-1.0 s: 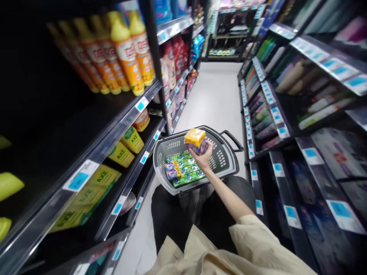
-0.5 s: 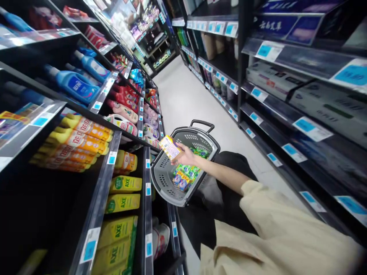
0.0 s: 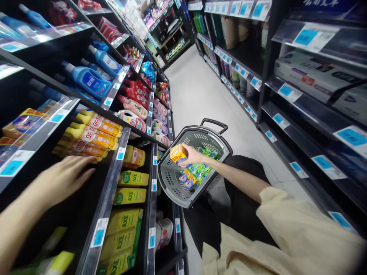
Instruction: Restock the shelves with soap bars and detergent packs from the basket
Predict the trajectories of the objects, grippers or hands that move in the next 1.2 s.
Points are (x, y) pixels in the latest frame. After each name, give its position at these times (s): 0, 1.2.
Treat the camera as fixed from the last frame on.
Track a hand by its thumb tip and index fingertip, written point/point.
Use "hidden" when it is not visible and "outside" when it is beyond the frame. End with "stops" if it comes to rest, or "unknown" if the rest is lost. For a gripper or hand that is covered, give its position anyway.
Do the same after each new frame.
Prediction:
yellow and purple soap pack: (179, 155) (174, 170)
left hand: (93, 170)/(100, 158) (169, 164)/(175, 169)
right hand: (178, 165)/(177, 151) (175, 163)/(175, 162)

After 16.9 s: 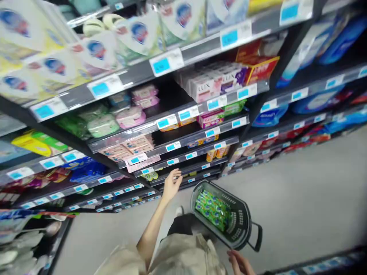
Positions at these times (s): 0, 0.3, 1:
left hand: (184, 176)/(180, 169) (142, 165)/(141, 168) (141, 165)/(143, 163)

